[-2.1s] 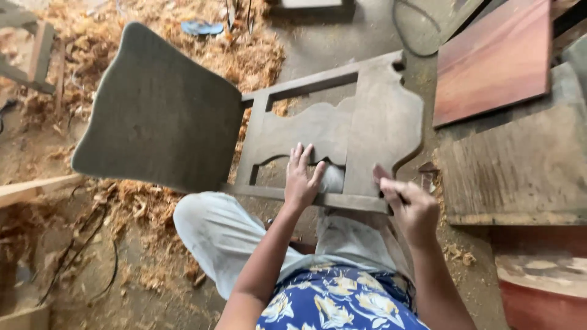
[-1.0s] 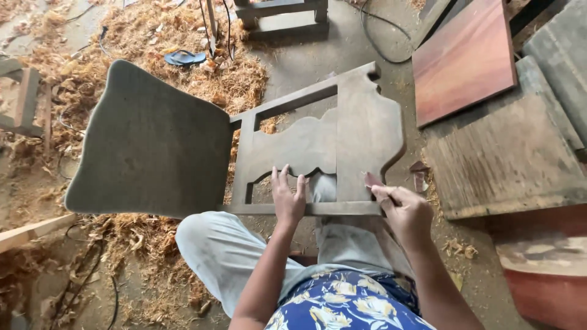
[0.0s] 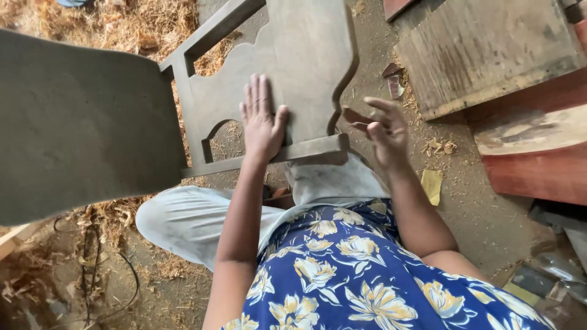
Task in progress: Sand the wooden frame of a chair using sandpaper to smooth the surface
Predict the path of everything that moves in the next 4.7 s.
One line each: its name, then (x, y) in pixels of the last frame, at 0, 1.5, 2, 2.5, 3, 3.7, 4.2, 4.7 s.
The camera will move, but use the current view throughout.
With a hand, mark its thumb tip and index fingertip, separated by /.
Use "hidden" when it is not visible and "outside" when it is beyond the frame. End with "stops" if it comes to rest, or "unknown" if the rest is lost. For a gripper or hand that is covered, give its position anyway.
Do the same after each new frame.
grey-brown wooden chair with carved backrest: (200, 108) (192, 105) (192, 104) (188, 100) (189, 101) (189, 108) (189, 103) (184, 103)
folded reddish-brown sandpaper: (358, 118) (334, 118) (336, 119) (335, 115) (332, 120) (330, 129) (334, 126) (362, 109)
left hand: (286, 106)/(264, 77) (264, 116)/(247, 92) (266, 117)/(249, 93) (263, 113)/(246, 88) (262, 114)/(245, 89) (262, 119)/(247, 96) (264, 117)/(247, 93) (289, 154)/(273, 113)
right hand: (371, 121)/(367, 99) (328, 118)/(344, 112) (333, 122)/(350, 113) (331, 122)/(343, 106) (328, 124)/(333, 97) (322, 134)/(334, 120) (324, 133)/(341, 119) (364, 110)/(377, 111)

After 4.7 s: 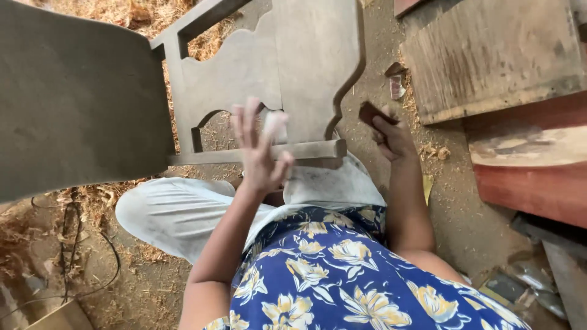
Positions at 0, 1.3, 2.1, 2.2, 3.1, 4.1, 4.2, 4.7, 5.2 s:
grey-brown wooden chair with carved backrest: (191, 92) (194, 90) (195, 88) (194, 87) (197, 87) (190, 91) (191, 94) (156, 115) (160, 125)
folded reddish-brown sandpaper: (372, 115) (345, 119) (344, 120) (344, 121) (345, 124) (355, 117) (346, 116) (337, 105) (330, 103)
left hand: (297, 157)/(284, 112) (275, 110)/(254, 83) (273, 109)/(255, 82) (273, 109)/(255, 82) (279, 113)/(256, 84) (277, 112)/(255, 86) (276, 113)/(254, 86) (253, 114)/(228, 92) (253, 119)/(231, 97)
right hand: (374, 116)/(387, 118) (345, 119)/(353, 107) (351, 124)/(352, 117) (349, 124)/(350, 118) (354, 126)/(354, 120) (365, 112)/(369, 108) (356, 110)/(360, 107) (339, 109)/(340, 103) (341, 106)/(331, 110)

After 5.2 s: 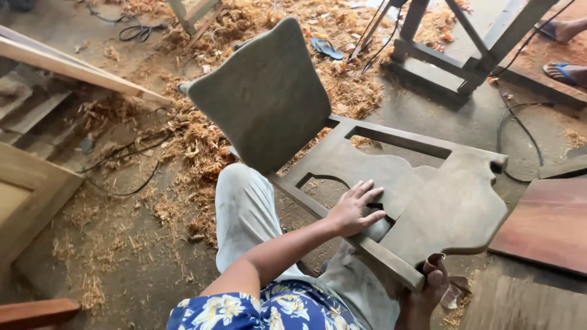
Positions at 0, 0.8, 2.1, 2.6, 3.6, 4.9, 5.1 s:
grey-brown wooden chair with carved backrest: (330, 156) (334, 157) (341, 152) (373, 163) (389, 165) (417, 170) (406, 165)
folded reddish-brown sandpaper: (433, 263) (438, 263) (426, 269) (418, 273) (462, 292) (471, 299) (458, 292)
left hand: (383, 215)/(380, 189) (389, 216)/(386, 190) (390, 215)/(389, 186) (402, 227)/(408, 201) (405, 275)/(426, 252) (453, 288)/(464, 285) (470, 294)/(484, 281)
right hand: (442, 273)/(425, 267) (445, 273)/(441, 269) (430, 272)/(430, 265) (428, 285)/(428, 276) (464, 294)/(468, 311) (464, 298)/(475, 312) (459, 297)/(474, 297)

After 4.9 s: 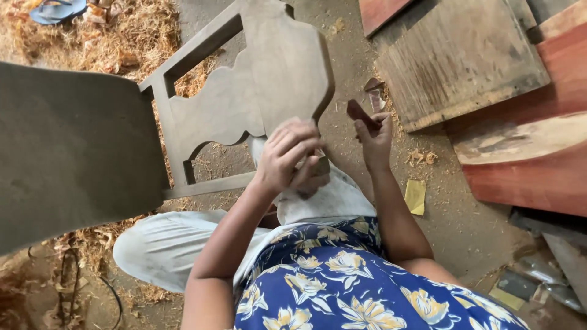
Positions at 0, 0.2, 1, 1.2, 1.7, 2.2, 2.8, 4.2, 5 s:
grey-brown wooden chair with carved backrest: (181, 128) (176, 130) (167, 163) (167, 158) (167, 162) (159, 164) (182, 149) (190, 148) (202, 148)
folded reddish-brown sandpaper: (360, 114) (349, 121) (317, 104) (314, 85) (305, 73) (295, 36) (332, 78) (332, 123) (384, 153)
left hand: (319, 160)/(324, 144) (335, 143)/(334, 117) (238, 115)/(212, 100) (243, 135)/(222, 119) (247, 144)/(221, 129) (240, 160)/(247, 173) (254, 159)/(263, 168) (237, 169)/(253, 173) (332, 77)/(333, 70)
right hand: (356, 121)/(371, 118) (353, 123)/(359, 111) (316, 118)/(316, 90) (321, 112)/(321, 85) (314, 100)/(308, 75) (307, 60)/(297, 35) (333, 107)/(331, 85) (335, 159)/(330, 135) (400, 156)/(391, 147)

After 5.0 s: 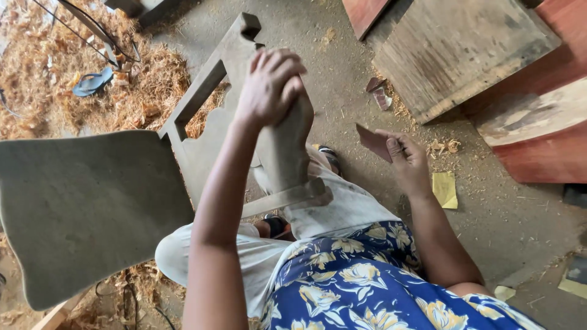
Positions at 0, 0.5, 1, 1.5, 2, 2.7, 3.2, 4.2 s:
grey-brown wooden chair with carved backrest: (194, 170) (195, 172) (193, 173) (185, 168) (177, 185) (177, 187) (168, 213) (173, 220)
folded reddish-brown sandpaper: (373, 141) (371, 138) (368, 130) (269, 52) (288, 88) (271, 73) (245, 67) (256, 68)
left hand: (301, 80)/(303, 72) (281, 88)/(281, 63) (283, 179)/(290, 157) (259, 159)/(243, 139) (261, 161)/(247, 143) (256, 159)/(242, 140) (247, 168)/(233, 155) (249, 174)/(240, 164)
right hand: (388, 141)/(379, 134) (386, 135)/(376, 129) (382, 131)/(378, 121) (277, 70)/(272, 67) (300, 113)/(291, 89) (284, 89)/(271, 76) (271, 84)/(259, 72) (279, 78)/(263, 67)

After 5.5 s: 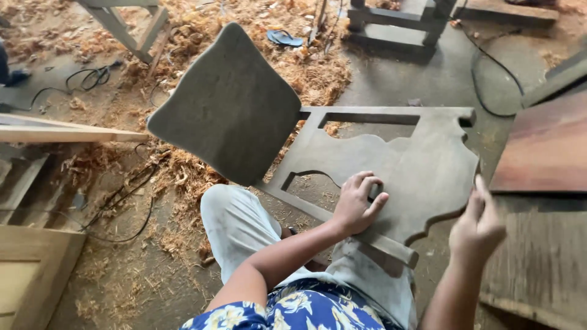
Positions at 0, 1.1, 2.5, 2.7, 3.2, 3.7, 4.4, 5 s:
grey-brown wooden chair with carved backrest: (308, 150) (310, 150) (337, 151) (347, 154) (363, 162) (360, 164) (335, 159) (339, 154)
folded reddish-brown sandpaper: (478, 174) (474, 190) (481, 208) (479, 202) (446, 274) (483, 275) (490, 186) (491, 186)
left hand: (386, 196)/(379, 183) (384, 195)/(384, 188) (389, 205)/(394, 201) (387, 204)/(392, 199) (397, 238)/(415, 211) (475, 173)/(492, 167) (409, 175)/(399, 157) (419, 171)/(412, 158)
right hand: (477, 196)/(480, 182) (467, 214)/(475, 200) (472, 231)/(470, 216) (471, 227)/(478, 211) (460, 282)/(436, 264) (487, 293)/(486, 273) (498, 196)/(487, 187) (504, 197)/(493, 192)

